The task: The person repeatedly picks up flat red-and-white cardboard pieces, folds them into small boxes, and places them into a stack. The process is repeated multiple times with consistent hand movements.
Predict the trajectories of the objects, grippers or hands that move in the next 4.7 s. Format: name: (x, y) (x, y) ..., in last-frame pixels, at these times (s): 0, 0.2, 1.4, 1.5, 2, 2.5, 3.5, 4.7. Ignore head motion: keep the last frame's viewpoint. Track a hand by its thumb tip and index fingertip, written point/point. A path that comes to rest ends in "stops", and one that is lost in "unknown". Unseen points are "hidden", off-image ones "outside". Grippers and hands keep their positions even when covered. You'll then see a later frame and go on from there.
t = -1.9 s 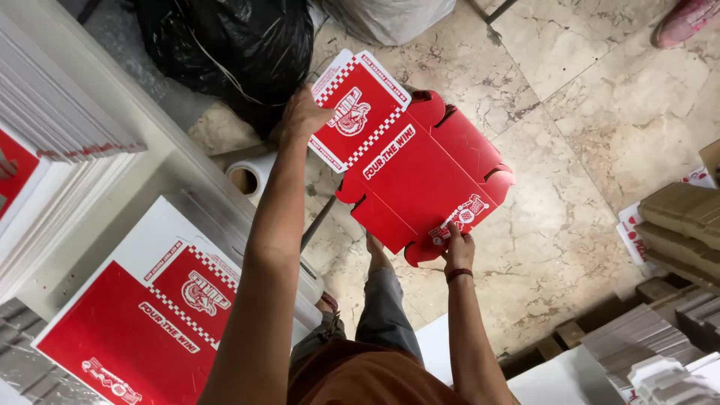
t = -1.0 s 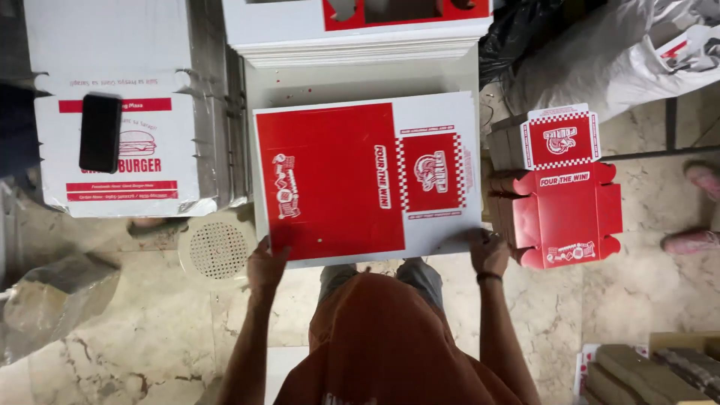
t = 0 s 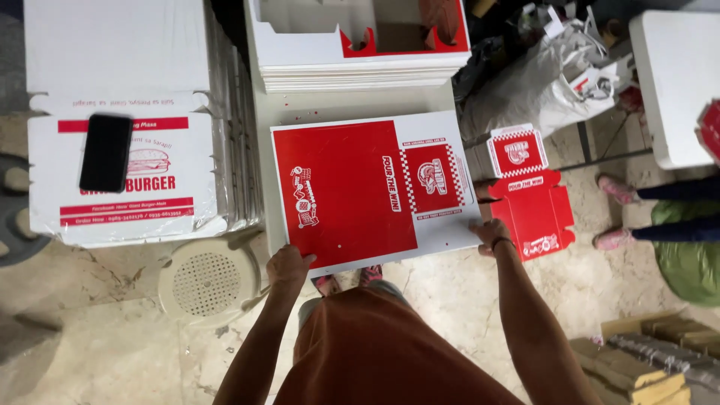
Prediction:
bunch of red-and-white die-cut box blanks: (377, 189) (379, 191) (373, 189) (372, 200) (391, 240) (424, 176) (382, 228) (398, 222)
left hand: (316, 254)/(293, 257) (312, 256)/(282, 251) (280, 246)/(270, 245) (274, 250)/(264, 253) (294, 308)/(281, 280) (264, 148)/(257, 150) (319, 288)/(300, 268) (434, 243)/(451, 203)
right hand: (461, 230)/(481, 229) (463, 229)/(475, 229) (449, 255)/(459, 223) (448, 256)/(447, 247) (503, 266)/(495, 249) (593, 142)/(566, 143) (485, 264)/(466, 259) (462, 169)/(468, 186)

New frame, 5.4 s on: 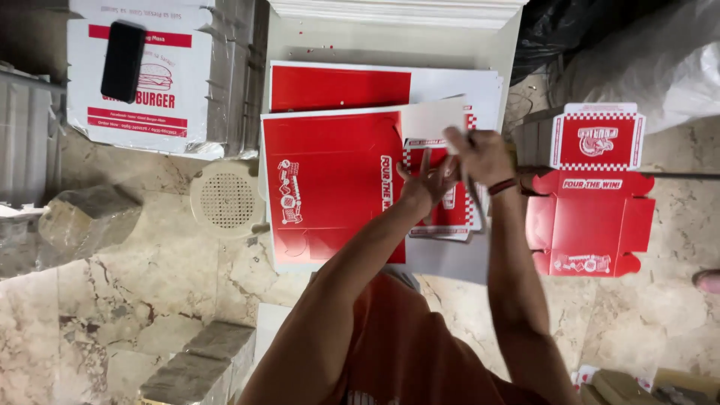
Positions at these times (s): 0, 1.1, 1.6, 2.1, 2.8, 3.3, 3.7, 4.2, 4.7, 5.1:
bunch of red-and-white die-cut box blanks: (374, 186) (382, 179) (386, 187) (387, 188) (369, 199) (387, 193) (392, 240) (378, 185) (373, 180) (372, 177)
left hand: (415, 225)/(457, 179) (405, 239)/(442, 204) (321, 247)/(356, 214) (316, 242)/(354, 218) (307, 220)/(354, 191) (307, 172)/(297, 137) (321, 240)/(330, 220) (294, 165)/(270, 142) (442, 254)/(453, 205) (428, 247)/(450, 197)
right hand: (449, 130)/(463, 160) (421, 237)/(432, 231) (454, 236)/(442, 237) (326, 257)/(333, 272) (269, 283)/(271, 274) (368, 261)/(364, 263) (459, 306)/(466, 320) (465, 153)/(478, 122) (474, 245)/(447, 246) (446, 249)/(433, 268)

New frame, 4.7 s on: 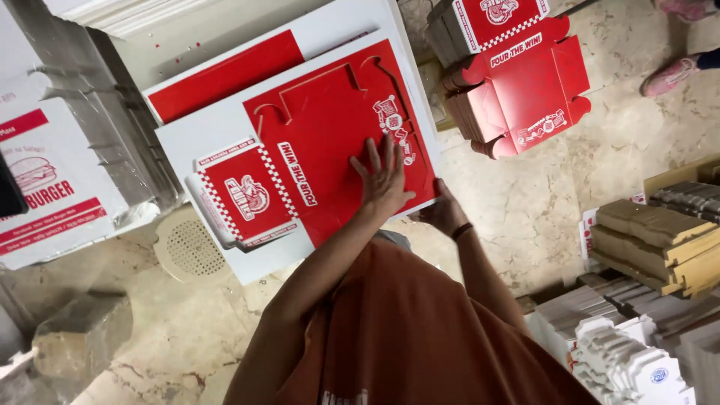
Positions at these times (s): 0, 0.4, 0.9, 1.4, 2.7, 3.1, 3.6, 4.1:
bunch of red-and-white die-cut box blanks: (315, 163) (311, 162) (317, 149) (310, 156) (315, 148) (321, 162) (314, 164) (314, 172)
left hand: (413, 196)/(398, 147) (398, 196)/(393, 140) (391, 189)/(404, 143) (373, 179)/(385, 154) (334, 216)/(346, 161) (338, 227)/(342, 176) (326, 211)/(344, 174) (278, 218)/(250, 201)
right hand: (437, 172)/(415, 184) (413, 191)/(411, 214) (411, 178)/(413, 188) (403, 182)/(410, 190) (385, 204)/(369, 222) (346, 221)/(348, 232) (327, 228)/(337, 229) (339, 228)/(345, 227)

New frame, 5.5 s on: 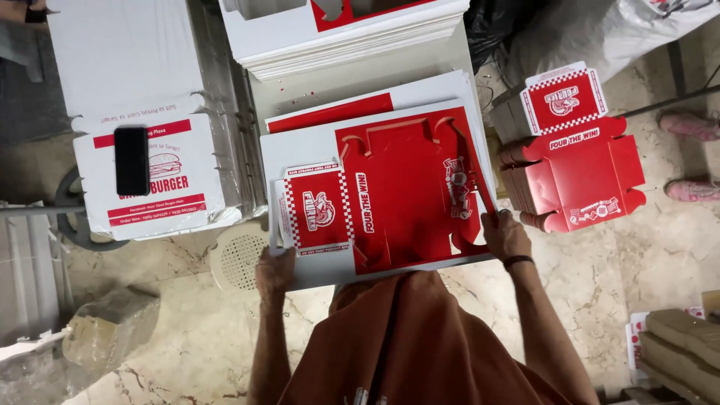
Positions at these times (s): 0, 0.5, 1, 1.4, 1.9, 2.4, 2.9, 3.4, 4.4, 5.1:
bunch of red-and-white die-cut box blanks: (382, 197) (391, 182) (391, 182) (391, 182) (391, 182) (391, 182) (391, 182) (391, 182) (393, 182) (375, 202)
bunch of red-and-white cardboard offcut frames: (380, 191) (361, 113) (353, 73) (351, 63) (381, 167) (361, 72) outside outside stops
left hand: (293, 251)/(280, 251) (199, 120)/(180, 115) (84, 73)/(43, 68) (102, 97)/(90, 103) (185, 207)/(168, 211) (168, 80)/(153, 88) outside (278, 58)/(278, 15) (326, 220)/(288, 202) (301, 219)/(276, 199)
right hand: (485, 218)/(498, 226) (553, 67)/(542, 100) outside outside/(594, 16) (594, 124)/(604, 179) outside/(551, 27) outside (407, 27)/(414, 13) (454, 177)/(477, 151) (445, 202)/(469, 186)

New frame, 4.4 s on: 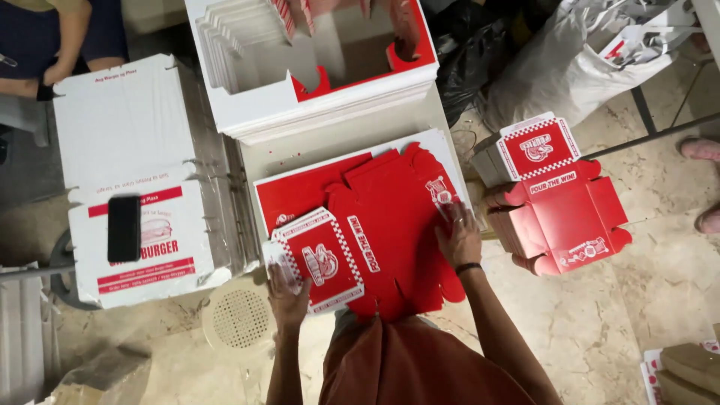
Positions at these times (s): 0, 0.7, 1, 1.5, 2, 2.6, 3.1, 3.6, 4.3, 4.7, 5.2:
bunch of red-and-white die-cut box blanks: (376, 239) (361, 257) (360, 282) (352, 231) (352, 242) (347, 264) (368, 244) (392, 222) (589, 201) (564, 186) (560, 187)
left hand: (311, 281)/(273, 264) (287, 278)/(263, 259) (286, 298)/(279, 285) (244, 280)/(236, 268) (256, 273)/(242, 259) (250, 270)/(239, 247) (227, 251)/(239, 237) (294, 221)/(276, 231) (582, 107)/(575, 99) (525, 135)/(513, 106) (522, 131)/(516, 125)
right hand: (436, 231)/(455, 205) (430, 254)/(452, 237) (437, 258)/(449, 252) (473, 232)/(483, 228) (475, 236)/(469, 233) (459, 252)/(456, 250) (503, 240)/(477, 241) (501, 211)/(496, 219) (634, 274)/(627, 280) (600, 271)/(580, 281) (575, 243)/(570, 255)

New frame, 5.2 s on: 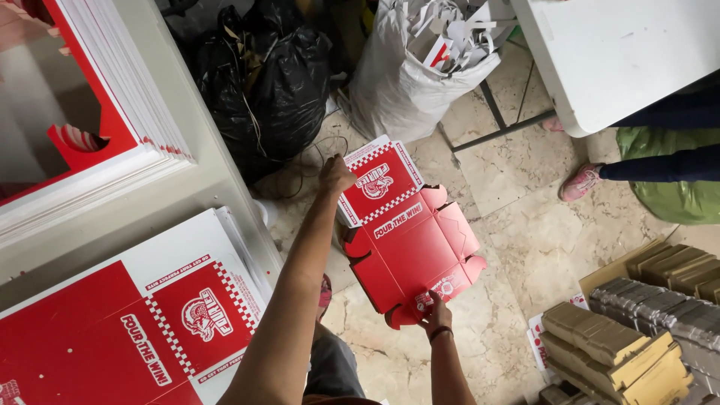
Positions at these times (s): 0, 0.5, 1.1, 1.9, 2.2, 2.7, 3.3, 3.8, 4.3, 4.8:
bunch of red-and-white printed cardboard sheets: (124, 349) (124, 349) (168, 333) (136, 350) (124, 362) (144, 364) (158, 387) (135, 404) (158, 391) (145, 393)
left hand: (352, 177)/(346, 168) (350, 194)/(331, 154) outside outside outside outside outside (270, 364)/(226, 315) (246, 380)/(241, 311) (237, 366)/(232, 309)
right hand: (429, 291)/(428, 301) (457, 288)/(460, 303) (308, 312)/(313, 302) (279, 327)/(303, 318) (263, 352)/(284, 332) (266, 389)/(284, 374) (293, 384)/(300, 364) outside/(288, 400) (201, 285)/(232, 284) (215, 290)/(251, 268)

